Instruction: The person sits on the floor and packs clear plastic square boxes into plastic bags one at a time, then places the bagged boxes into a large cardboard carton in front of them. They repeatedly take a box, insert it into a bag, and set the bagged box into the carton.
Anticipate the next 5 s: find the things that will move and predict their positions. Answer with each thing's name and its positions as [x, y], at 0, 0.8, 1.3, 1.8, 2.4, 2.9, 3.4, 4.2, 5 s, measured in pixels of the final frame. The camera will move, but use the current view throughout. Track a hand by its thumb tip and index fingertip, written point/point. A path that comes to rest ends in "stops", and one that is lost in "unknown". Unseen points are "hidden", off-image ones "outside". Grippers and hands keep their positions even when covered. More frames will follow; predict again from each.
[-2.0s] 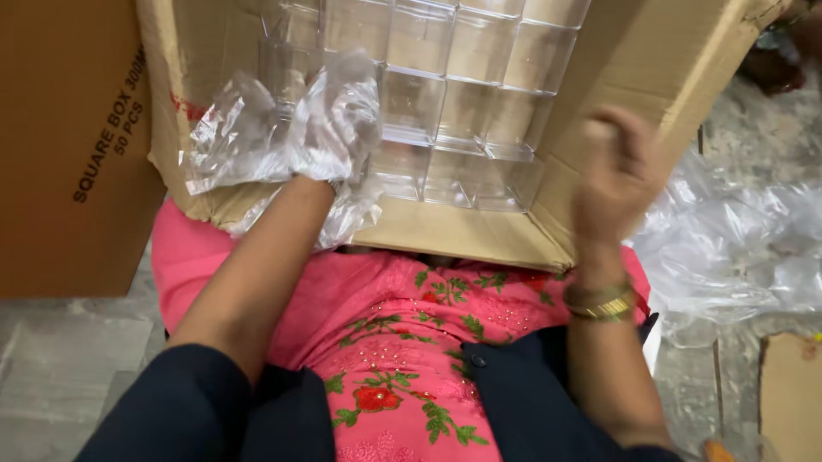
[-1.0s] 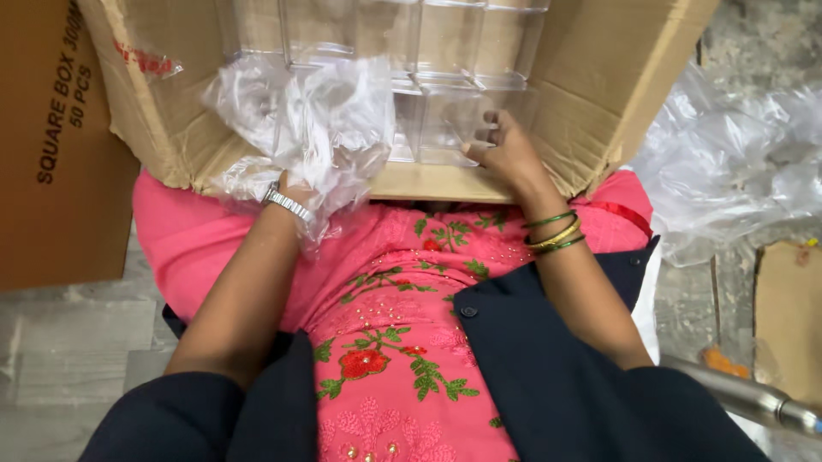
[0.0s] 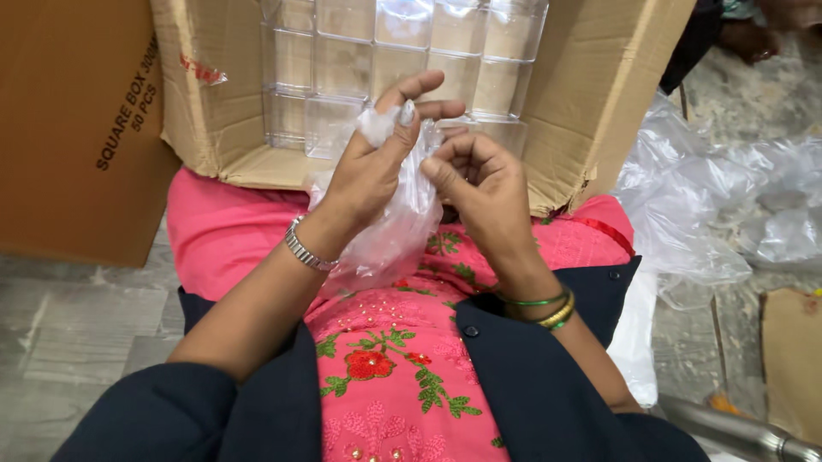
bunch of clear plastic bags: [383, 218] [376, 229] [395, 238] [377, 241] [396, 246] [378, 188] [396, 240] [299, 265] [331, 267]
clear plastic bag: hidden [448, 200] [472, 207] [461, 201] [529, 228] [468, 285] [674, 241] [685, 217] hidden
clear square plastic box: [455, 144] [455, 144] [455, 144] [448, 149] [518, 191] [478, 275] [671, 248] [683, 224] hidden
left hand: [406, 110]/[430, 77] [425, 164]/[413, 157] [421, 155]/[429, 166] [417, 148]/[403, 134] [481, 158]/[482, 177] [480, 203]/[470, 196] [412, 140]/[410, 106] [323, 179]/[341, 161] [378, 149]/[375, 140]
right hand: [440, 167]/[446, 156] [487, 169]/[483, 166] [540, 165]/[531, 173] [476, 152]/[469, 137] [529, 182]/[517, 147] [537, 253]/[501, 213] [675, 264]/[682, 263] outside [454, 162]/[453, 161]

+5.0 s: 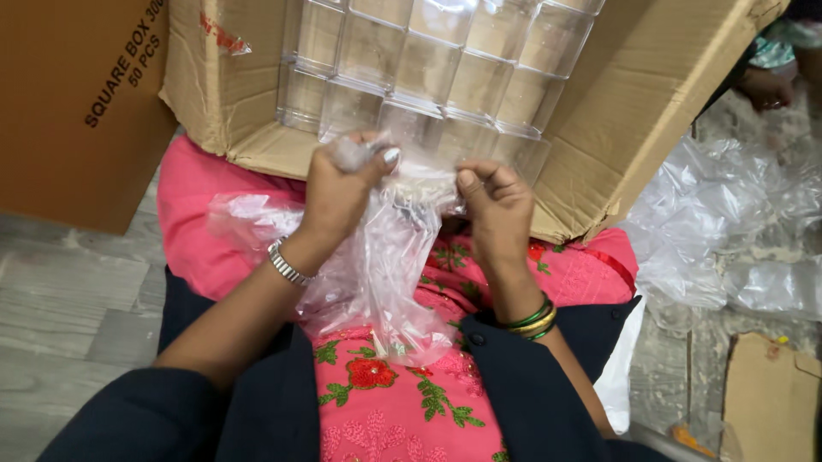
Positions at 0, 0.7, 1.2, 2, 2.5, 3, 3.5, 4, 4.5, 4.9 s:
bunch of clear plastic bags: [327, 263] [314, 205] [319, 223] [333, 252] [230, 181] [236, 153] [251, 178] [281, 142] [346, 200] [372, 216]
clear plastic bag: [408, 231] [419, 161] [428, 157] [612, 272] [679, 258] [686, 296] [686, 296] hidden hidden hidden
clear square plastic box: [408, 128] [408, 128] [438, 143] [619, 275] [679, 264] [685, 302] [685, 302] hidden hidden hidden
left hand: [393, 150]/[390, 140] [387, 92]/[379, 85] [397, 99]/[396, 110] [474, 215]/[463, 205] [349, 95]/[327, 77] [350, 116]/[347, 86] [347, 109]/[340, 69] [395, 99]/[408, 90] [433, 133]/[443, 130] [470, 106]/[495, 83]
right hand: [466, 174]/[465, 172] [465, 111]/[472, 99] [468, 120]/[461, 99] [647, 271]/[630, 237] [678, 288]/[681, 298] [558, 135]/[568, 114] [528, 166]/[536, 129] [483, 147]/[521, 96] [477, 197]/[488, 193] [500, 206]/[487, 194]

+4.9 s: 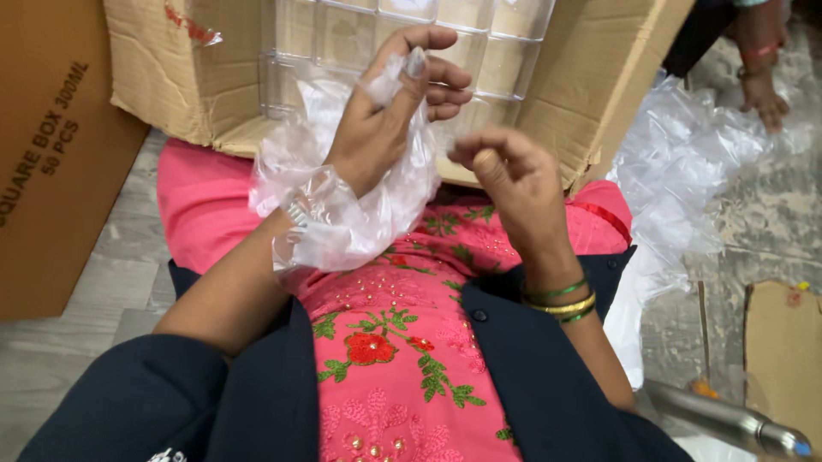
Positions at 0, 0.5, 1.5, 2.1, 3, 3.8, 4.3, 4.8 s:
bunch of clear plastic bags: [340, 180] [359, 176] [380, 207] [369, 193] [388, 181] [354, 218] [390, 200] [392, 210]
clear plastic bag: hidden [426, 142] [432, 165] [445, 167] [455, 172] [427, 275] [502, 141] [511, 193]
clear square plastic box: hidden hidden [458, 118] [458, 118] [458, 118] [458, 118] [472, 127] [491, 154]
left hand: [418, 60]/[443, 40] [431, 127]/[420, 79] [413, 116]/[418, 124] [406, 147]/[406, 128] [421, 134]/[420, 126] [376, 179]/[377, 178] [410, 120]/[407, 99] [458, 114]/[457, 118]
right hand: [464, 160]/[453, 152] [465, 132]/[466, 123] [469, 146]/[455, 146] [499, 147]/[488, 146] [535, 148]/[528, 140] [492, 274]/[467, 262] [479, 116]/[478, 97] [529, 144]/[525, 112]

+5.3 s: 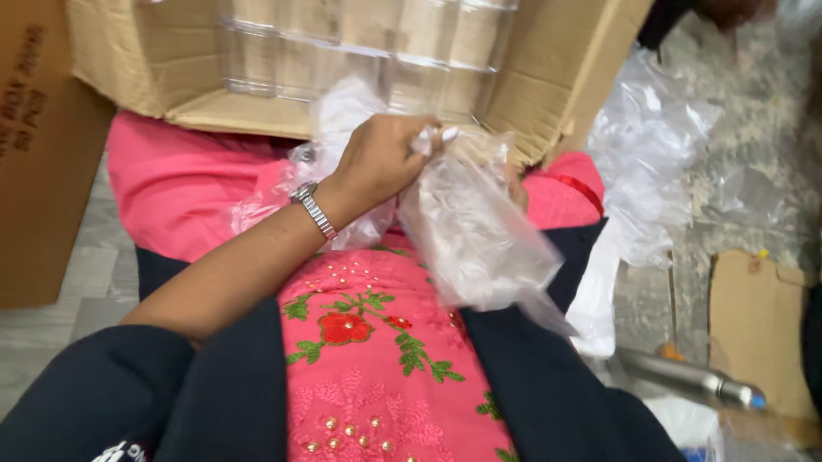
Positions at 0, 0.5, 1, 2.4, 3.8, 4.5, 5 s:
bunch of clear plastic bags: [327, 173] [380, 166] [346, 158] [317, 157] [260, 151] [268, 141] [185, 123]
clear plastic bag: [482, 231] [637, 207] [642, 176] hidden hidden hidden hidden
clear plastic bag: hidden hidden [419, 152] [388, 114] [658, 221] [654, 171] hidden
clear square plastic box: [475, 231] [636, 214] [642, 182] hidden hidden hidden hidden
clear square plastic box: [376, 67] [376, 67] hidden [379, 99] [658, 227] [656, 177] hidden
clear square plastic box: hidden hidden hidden hidden hidden [263, 45] [291, 40]
left hand: [449, 144]/[439, 137] [415, 142]/[413, 78] [418, 115]/[418, 74] [341, 67]/[328, 63] [272, 63]/[239, 38] [270, 44]/[237, 17] [320, 30]/[312, 25]
right hand: [462, 207]/[423, 192] [667, 218]/[659, 213] [674, 158]/[707, 178] [396, 76]/[392, 65] [685, 248]/[669, 269] [636, 187]/[655, 196] [620, 181]/[641, 175]

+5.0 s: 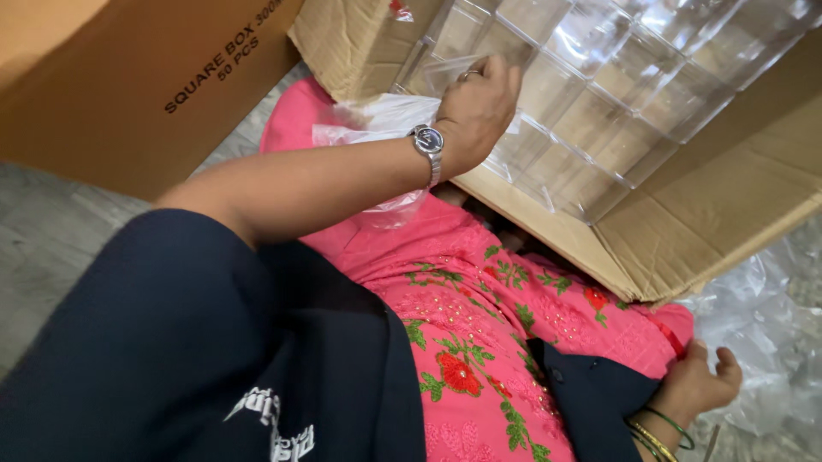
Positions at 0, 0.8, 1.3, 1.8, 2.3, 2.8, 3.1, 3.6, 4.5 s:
bunch of clear plastic bags: [383, 148] [379, 139] [365, 130] [459, 166] stops
clear plastic bag: hidden hidden hidden hidden hidden [567, 241] [582, 251] [576, 269] [590, 297]
clear square plastic box: [559, 177] [559, 177] [559, 177] [559, 177] [566, 184] [577, 187] stops
clear square plastic box: [460, 80] [494, 164] [499, 164] [506, 156] [514, 146] [506, 144] stops
left hand: [494, 86]/[490, 79] [512, 139]/[500, 120] [459, 62]/[432, 4] [545, 166]/[594, 133] [529, 183]/[584, 131] [569, 208]/[606, 169] [544, 218]/[565, 187] [546, 216]/[545, 211] [540, 221]/[530, 246]
right hand: [695, 341]/[720, 346] [684, 347]/[690, 347] [686, 348]/[688, 348] [683, 263]/[703, 248] [568, 200]/[628, 177] [543, 231]/[555, 216] [582, 251]/[589, 231] [583, 249]/[588, 234] [664, 291]/[635, 299]

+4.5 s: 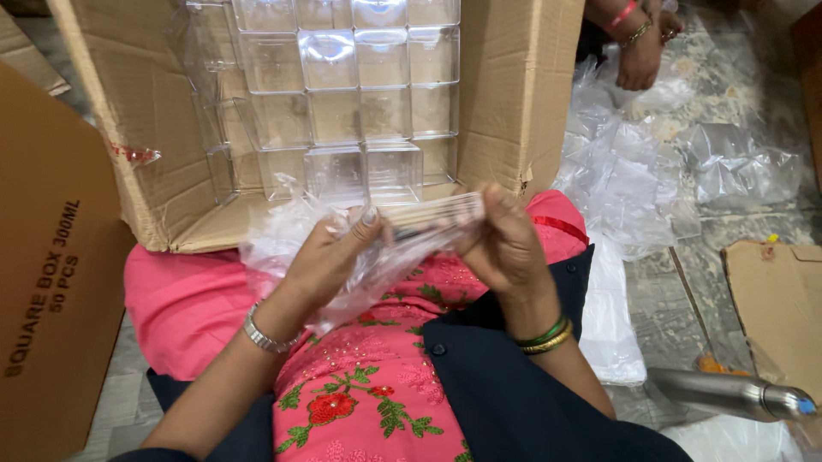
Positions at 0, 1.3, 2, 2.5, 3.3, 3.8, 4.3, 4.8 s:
clear plastic bag: [405, 244] [387, 178] [463, 286] [650, 230] [602, 192] hidden hidden hidden
clear plastic bag: hidden hidden hidden hidden [391, 238] [370, 235] [374, 242] [283, 214]
clear square plastic box: [394, 171] [393, 179] [459, 288] [650, 236] [603, 198] hidden hidden hidden
left hand: [367, 212]/[382, 233] [370, 201]/[372, 181] [410, 224]/[407, 228] [378, 220]/[394, 186] [392, 220]/[384, 186] [351, 208]/[343, 201] [337, 198]/[351, 210] [239, 177]/[231, 179]
right hand: [483, 194]/[472, 214] [447, 171]/[444, 140] [445, 275]/[405, 259] [672, 249]/[654, 239] [435, 215]/[439, 198] [403, 203]/[403, 193] [443, 177]/[430, 191] [350, 168]/[372, 149]

